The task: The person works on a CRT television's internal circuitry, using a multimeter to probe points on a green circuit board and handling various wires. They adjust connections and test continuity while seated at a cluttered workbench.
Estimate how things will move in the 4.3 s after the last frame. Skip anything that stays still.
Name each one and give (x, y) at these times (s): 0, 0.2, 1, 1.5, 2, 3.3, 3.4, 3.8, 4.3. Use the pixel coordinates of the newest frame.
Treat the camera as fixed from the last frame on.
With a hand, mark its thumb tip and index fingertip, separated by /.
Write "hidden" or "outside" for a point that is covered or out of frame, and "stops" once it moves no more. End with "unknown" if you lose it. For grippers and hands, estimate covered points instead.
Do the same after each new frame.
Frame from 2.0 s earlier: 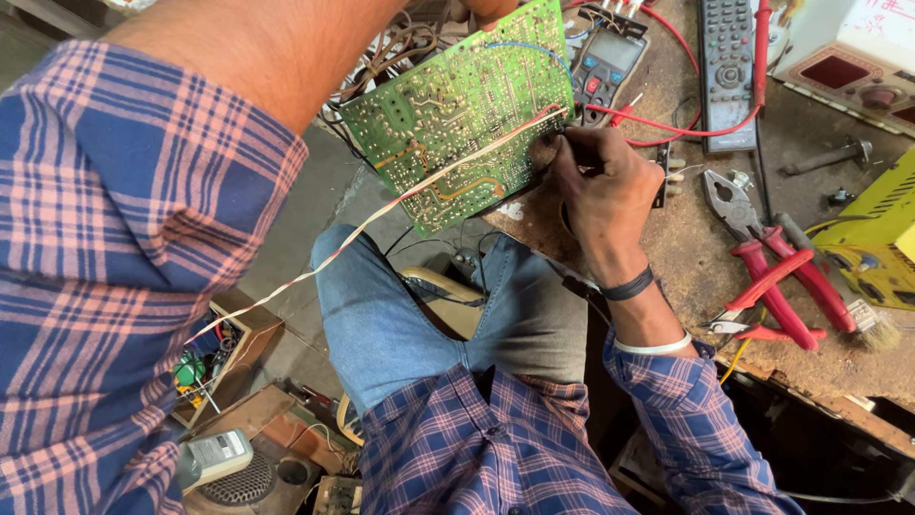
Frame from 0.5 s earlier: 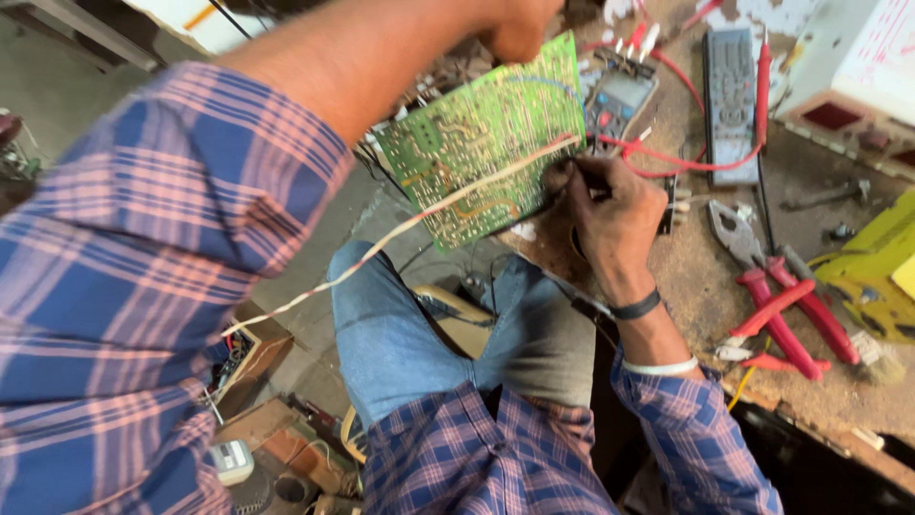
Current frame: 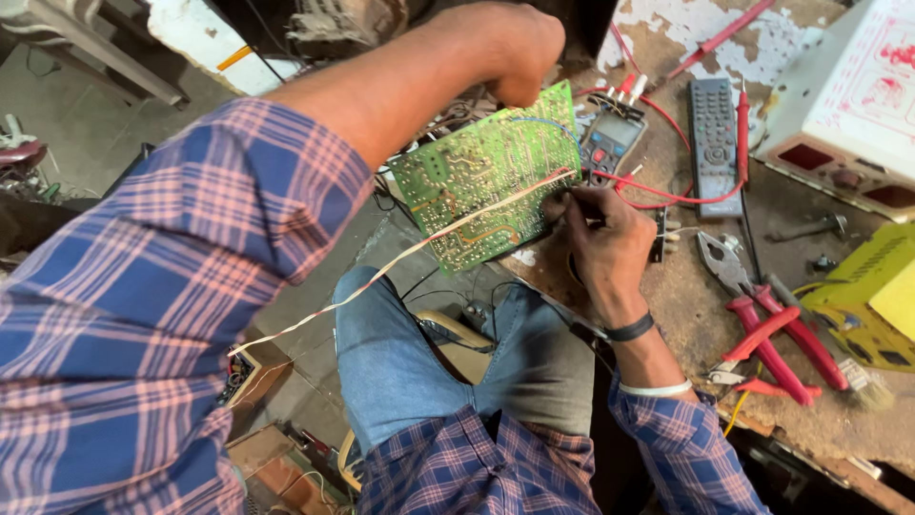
green circuit board: (489, 177) (487, 179) (488, 181) (493, 188) (540, 171) (548, 160) (547, 160) (547, 158) (522, 174)
left hand: (510, 95)/(515, 78) (504, 95)/(510, 82) (509, 94)/(510, 84) (522, 96)/(527, 86) (546, 81)/(552, 68) (549, 71)/(558, 53) (549, 71)/(559, 51) (550, 70)/(560, 52) (547, 80)/(558, 64)
right hand: (569, 200)/(578, 190) (570, 200)/(579, 191) (570, 198)/(580, 189) (574, 204)/(583, 193) (583, 186)/(585, 184) (599, 173)/(590, 169) (597, 173)/(587, 170) (601, 168)/(595, 165) (584, 192)/(590, 188)

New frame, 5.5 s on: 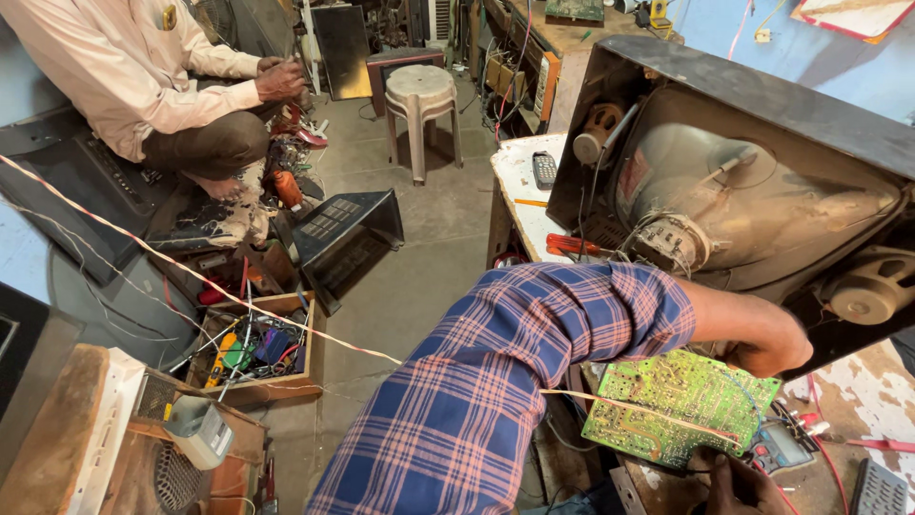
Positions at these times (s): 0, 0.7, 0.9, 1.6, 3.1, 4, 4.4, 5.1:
green circuit board: (679, 408) (676, 408) (661, 404) (650, 400) (655, 392) (657, 383) (655, 383) (653, 391)
left hand: (730, 358)/(745, 360) (727, 356)/(742, 361) (722, 367)/(739, 372) (710, 362)/(718, 360) (712, 354)/(720, 351) (707, 366)/(714, 360) (707, 368)/(714, 362) (720, 357)/(725, 348)
right hand: (720, 453)/(717, 446) (718, 453)/(710, 447) (709, 458)/(718, 461) (699, 458)/(710, 458) (710, 452)/(721, 460) stops

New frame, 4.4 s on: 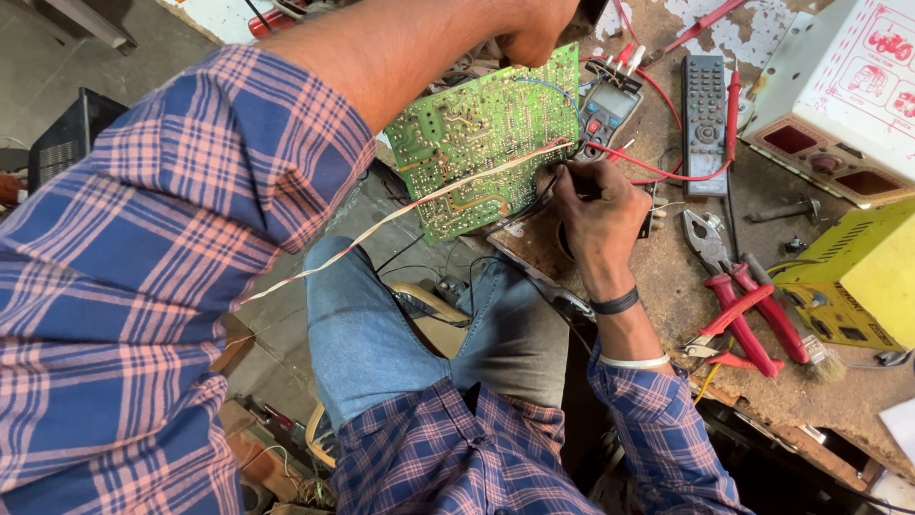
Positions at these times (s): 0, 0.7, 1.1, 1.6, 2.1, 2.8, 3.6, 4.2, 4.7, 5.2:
left hand: (520, 84)/(525, 70) (525, 59)/(527, 42) (519, 62)/(535, 52) (518, 66)/(534, 49) (522, 60)/(534, 42) (548, 50)/(551, 47) (534, 77)/(535, 74) stops

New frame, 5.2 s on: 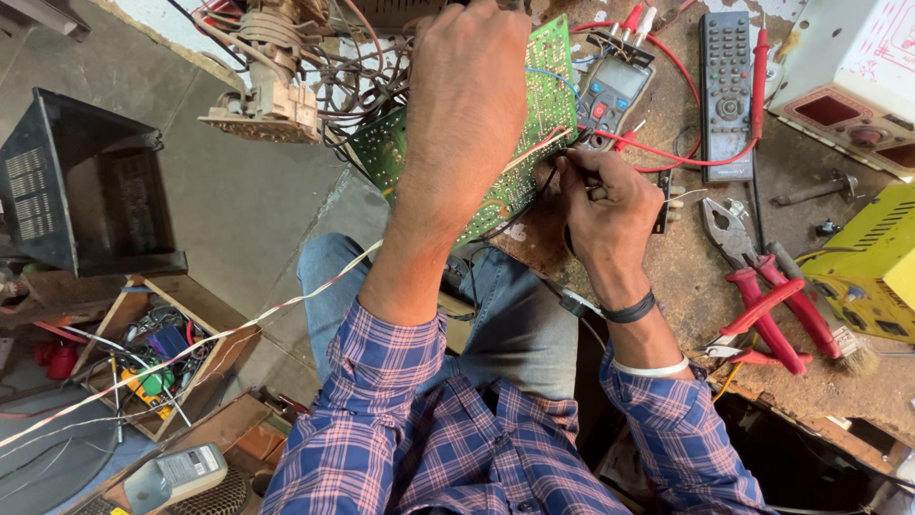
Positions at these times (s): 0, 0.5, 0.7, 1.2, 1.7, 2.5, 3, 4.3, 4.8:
left hand: (510, 51)/(516, 42) (510, 49)/(519, 45) (512, 49)/(520, 49) (501, 66)/(518, 25) (553, 176)/(567, 124) (499, 327)/(506, 312) (504, 320)/(509, 306) (508, 319)/(512, 307) (508, 310)/(514, 300)
right hand: (565, 160)/(576, 155) (568, 161)/(579, 154) (567, 161)/(578, 153) (567, 163)/(577, 152) (576, 162)/(589, 147) (696, 184)/(708, 167) (698, 187)/(706, 171) (704, 184)/(711, 162) (719, 221)/(730, 195)

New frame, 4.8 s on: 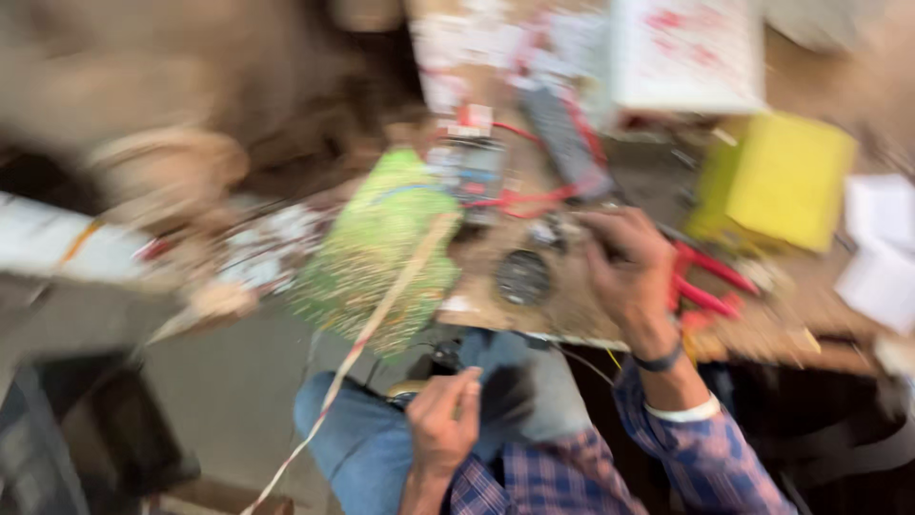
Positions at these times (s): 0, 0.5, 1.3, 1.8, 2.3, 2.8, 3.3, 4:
bundle of thin multicolored wires: hidden outside outside outside outside outside (768, 424) (559, 413)
left hand: (471, 382)/(471, 371) (464, 363)/(468, 355) (463, 375)/(468, 368) (473, 389)/(479, 381) (464, 388)/(469, 380) (690, 468)/(703, 386) (541, 419)/(554, 433) (525, 401)/(536, 410)
right hand: (587, 237)/(581, 216) (891, 419)/(877, 408) (768, 475)/(774, 495) outside outside outside outside/(894, 340) (572, 430)/(567, 403)

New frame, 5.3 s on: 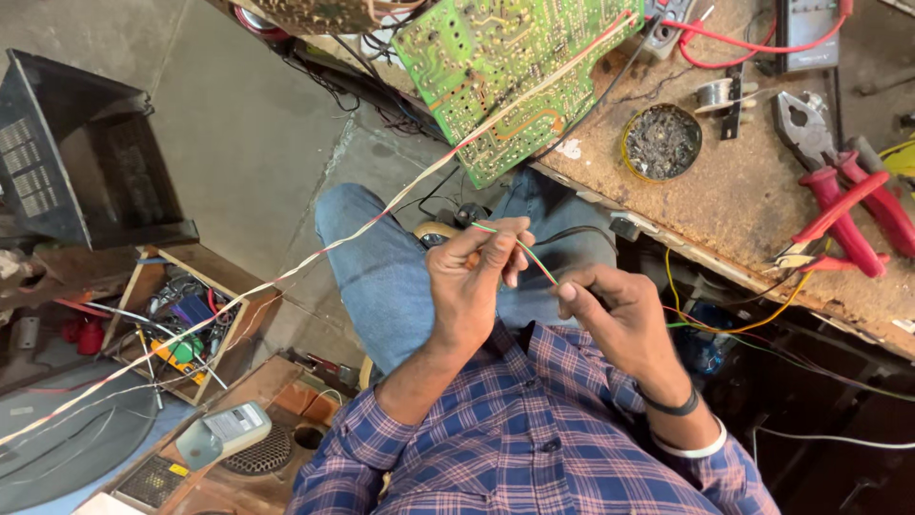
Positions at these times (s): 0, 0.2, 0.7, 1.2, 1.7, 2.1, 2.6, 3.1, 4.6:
bundle of thin multicolored wires: (540, 266) (552, 266) (545, 270) (645, 289) (755, 310) (726, 289) (723, 279) (737, 276) (751, 284)
small red-handled wire cutters: (821, 236) (821, 236) (821, 236) (821, 236) (821, 236) (821, 236) outside (732, 436) (875, 338)
left hand: (508, 237)/(523, 224) (531, 247)/(544, 235) (505, 241)/(526, 243) (420, 210)/(434, 203) (780, 325)/(787, 298) (717, 291)/(719, 303) (698, 275)/(702, 289) (697, 264)/(696, 276) (774, 242)/(771, 239)
right hand: (565, 287)/(561, 293) (564, 292)/(555, 283) (568, 288)/(565, 289) (857, 355)/(854, 347) (790, 333)/(789, 314) (813, 274)/(830, 249) outside (693, 421)/(692, 386) (843, 296)/(857, 300)

